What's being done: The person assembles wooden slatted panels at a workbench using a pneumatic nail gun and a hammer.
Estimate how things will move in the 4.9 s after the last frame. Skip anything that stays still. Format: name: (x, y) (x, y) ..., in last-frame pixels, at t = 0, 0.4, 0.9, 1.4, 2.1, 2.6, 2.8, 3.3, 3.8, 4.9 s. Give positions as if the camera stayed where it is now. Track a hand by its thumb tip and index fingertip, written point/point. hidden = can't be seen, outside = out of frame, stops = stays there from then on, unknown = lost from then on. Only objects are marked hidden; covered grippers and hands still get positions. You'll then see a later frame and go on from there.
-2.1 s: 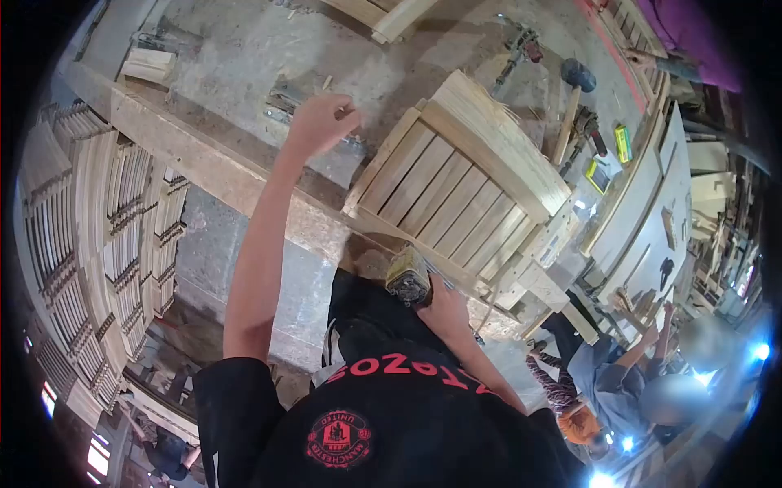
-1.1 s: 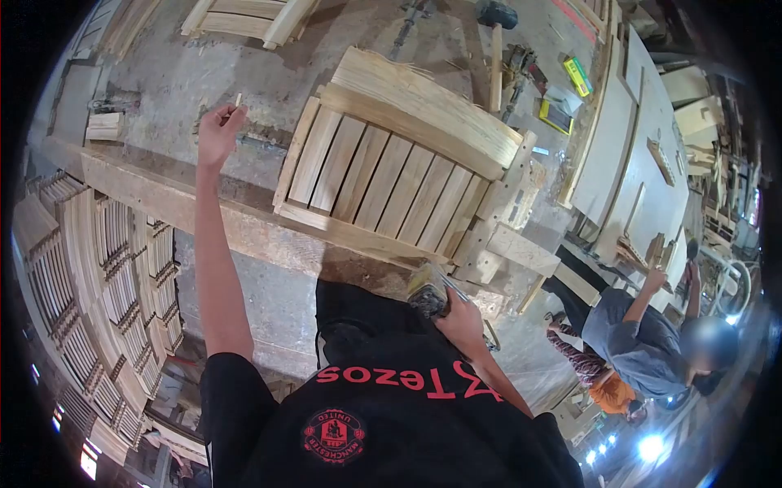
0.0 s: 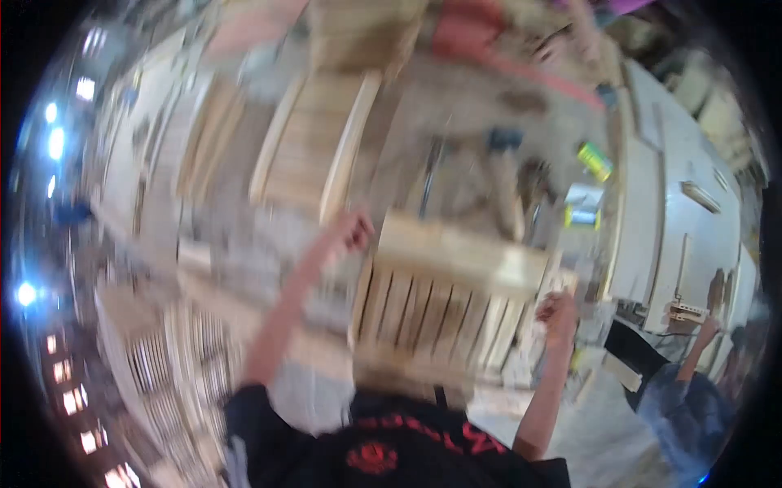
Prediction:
pneumatic nail gun: (543, 372) (567, 350) stops
slatted wooden panel: (437, 317) (437, 317) (437, 317) (437, 317) (441, 321) (439, 320) (456, 324) (240, 231) (151, 152) (172, 132)
slatted wooden panel: (313, 140) (313, 140) (313, 140) (313, 140) (313, 140) (313, 140) (313, 140) (313, 140) (313, 140) (330, 140)
left hand: (361, 213)/(367, 235) outside (369, 321)/(353, 307) (359, 318)/(352, 315) (369, 315)/(352, 302) (395, 342)/(384, 329) (409, 355)/(392, 345) (176, 275)/(186, 269) (121, 203)/(127, 201) (143, 200)/(144, 202)
right hand: (567, 295)/(553, 301) (651, 138)/(626, 128) (465, 278)/(495, 260) (514, 356)/(526, 341) (522, 363)/(526, 351) (515, 378)/(515, 372) (502, 362)/(512, 354) (255, 219)/(268, 208) (144, 101)/(150, 85) (332, 179)/(356, 179)

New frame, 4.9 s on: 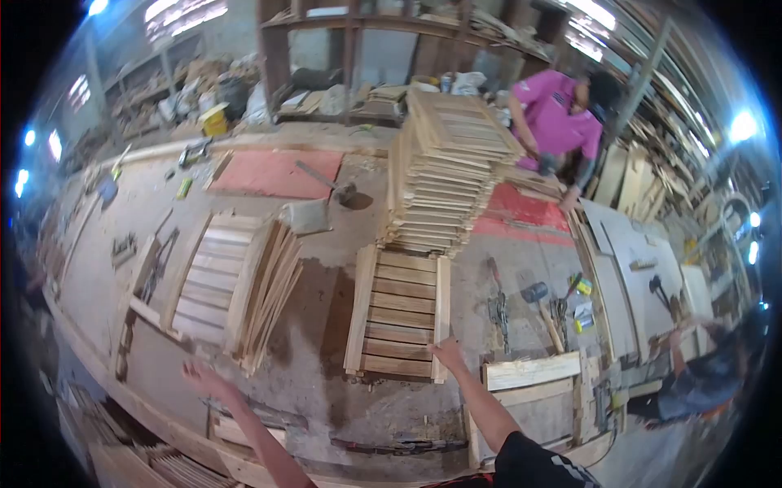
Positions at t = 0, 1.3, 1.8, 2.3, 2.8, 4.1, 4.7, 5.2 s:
slatted wooden panel: (401, 312) (532, 426) (530, 424) (531, 423) (528, 424) (522, 426) stops
red-handled toggle clamp: (397, 445) (397, 445) (397, 445) (397, 445) (397, 445) (397, 445) (407, 440) (415, 436)
left hand: (193, 360)/(184, 361) (503, 435)/(483, 437) (485, 451)/(476, 451) (488, 452)/(475, 452) (336, 438)/(337, 434) (531, 291)/(530, 302) (527, 342)/(521, 338) (451, 433)/(440, 439)
right hand: (428, 347)/(444, 344) (561, 446)/(562, 445) (555, 444)/(558, 442) (553, 444)/(557, 442) (553, 444)/(558, 442) (577, 286)/(579, 300) (604, 332)/(607, 330) (606, 400)/(618, 390)

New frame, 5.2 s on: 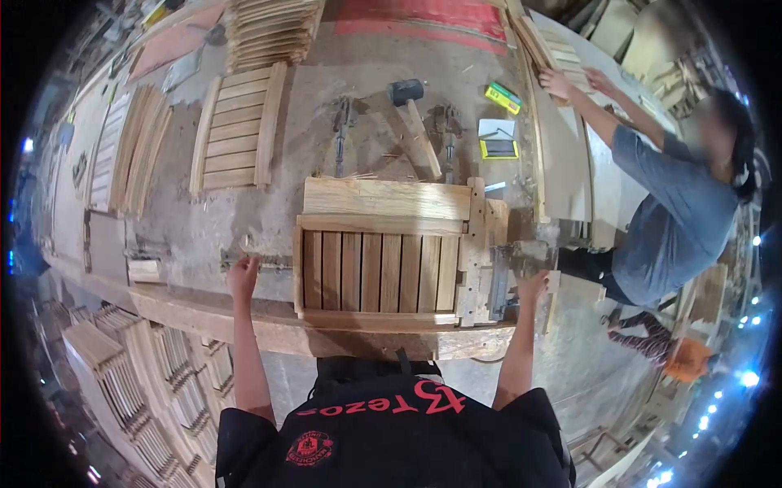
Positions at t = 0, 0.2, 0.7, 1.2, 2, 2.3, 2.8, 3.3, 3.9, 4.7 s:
pneumatic nail gun: (518, 271) (522, 269) (472, 251) (465, 253) (368, 242) (339, 239) (348, 318) (328, 339) (384, 344) (435, 346)
right hand: (520, 277)/(542, 270) (523, 274)/(532, 268) (469, 250)/(471, 257) (458, 254)/(461, 261) (362, 251)/(370, 253) (332, 248)/(341, 250) (350, 332)/(352, 313) (337, 357)/(336, 329) (390, 361)/(395, 334) (439, 365)/(448, 337)

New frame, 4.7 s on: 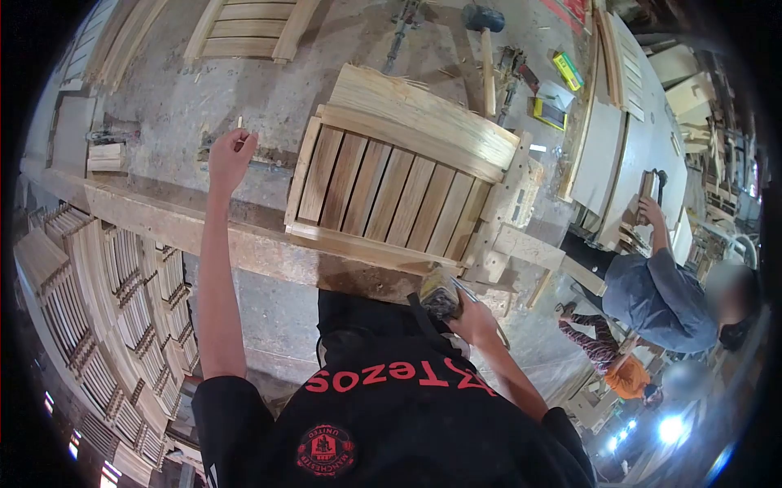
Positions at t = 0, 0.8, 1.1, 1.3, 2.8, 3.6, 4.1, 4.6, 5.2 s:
pneumatic nail gun: (442, 296) (376, 275) (367, 275) (367, 277) (391, 256) (467, 256) (535, 247) stops
narrow wooden strip: (303, 168) (303, 168) (303, 168) (303, 168) (303, 168) (303, 168) (303, 168) (305, 145) (286, 167)
red-handled toggle clamp: (232, 151) (233, 154) (237, 157) (236, 157) (237, 151) (240, 156) (209, 153) stops
left hand: (253, 134)/(248, 146) (253, 136)/(248, 141) (250, 137)/(247, 145) (251, 136)/(247, 145) (248, 137)/(246, 146) (252, 161)/(246, 163) (360, 17)/(373, 38) (314, 159)/(298, 154) (328, 189)/(299, 173)
right hand: (444, 318)/(459, 289) (385, 305)/(390, 269) (365, 300)/(372, 266) (370, 302)/(374, 267) (386, 279)/(375, 246) (451, 279)/(459, 274) (541, 177)/(524, 185) (545, 107)/(537, 105) (460, 231)/(485, 220)

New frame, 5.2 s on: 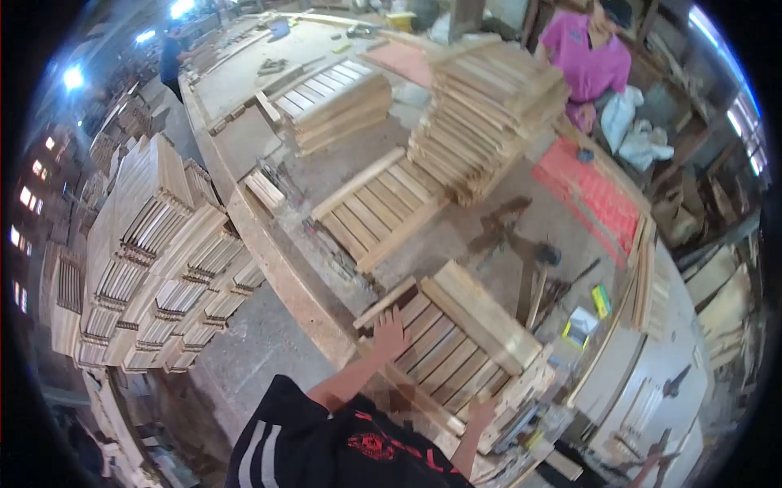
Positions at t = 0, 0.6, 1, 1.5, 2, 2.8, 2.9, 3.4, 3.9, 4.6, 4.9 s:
slatted wooden panel: (442, 356) (377, 262) (286, 95) (319, 90) stops
slatted wooden panel: (379, 207) (379, 207) (379, 207) (379, 207) (386, 213) (336, 205) (327, 200) (391, 316) (442, 356) stops
narrow wooden strip: (384, 303) (384, 303) (384, 303) (384, 303) (384, 303) (384, 303) (384, 303) (389, 299) (395, 296) (399, 307) (395, 310)
red-handled toggle clamp: (501, 234) (501, 234) (501, 234) (501, 234) (501, 234) (501, 234) (513, 213) (503, 236) stops
left hand: (405, 329)/(394, 310) (305, 241)/(311, 257) (242, 126)/(250, 130) (295, 113)/(296, 117) (297, 189)/(298, 187) (277, 205)/(282, 197) (264, 205)/(267, 196) (351, 291)/(355, 279) (390, 324)/(382, 311) (378, 333)/(375, 322) (326, 250)/(318, 248)
right hand: (475, 398)/(496, 398) (434, 283)/(455, 279) (328, 57)/(335, 49) (334, 120)/(347, 119) (370, 240)/(388, 256) (358, 246)/(372, 242) (439, 212)/(452, 201) (452, 362)/(453, 363) (415, 386)/(423, 384) stops

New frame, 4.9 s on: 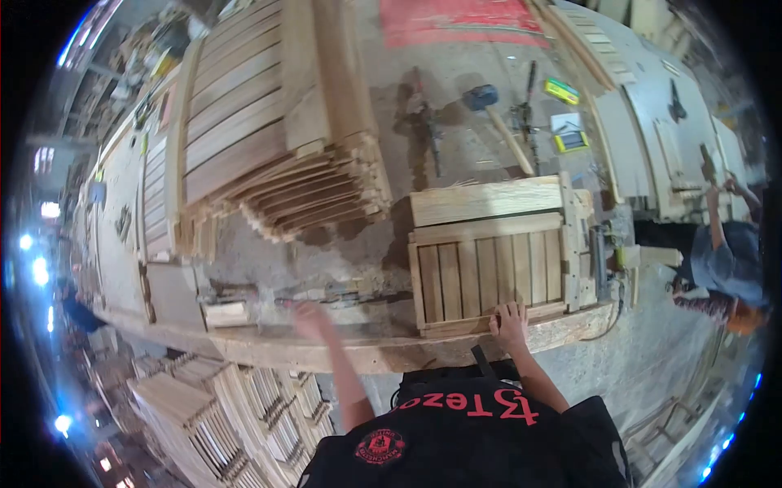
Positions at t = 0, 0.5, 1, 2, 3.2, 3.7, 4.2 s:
pneumatic nail gun: (611, 250) (611, 250) (611, 250) (611, 250) (578, 242) (549, 244) (483, 248)
red-handled toggle clamp: (336, 296) (360, 291) (407, 224) hidden (365, 286) (359, 289) (342, 297)
left hand: (316, 305)/(309, 310) (358, 296)/(359, 305) (442, 92)/(437, 95) (432, 137)/(425, 140) (370, 272)/(375, 273) (368, 274)/(370, 274) (373, 269)/(369, 277)
right hand: (494, 319)/(499, 312) (495, 319)/(501, 311) (554, 95)/(559, 92) (540, 122)/(542, 129) (573, 244)/(572, 248) (546, 248)/(550, 255) (478, 254)/(487, 261)

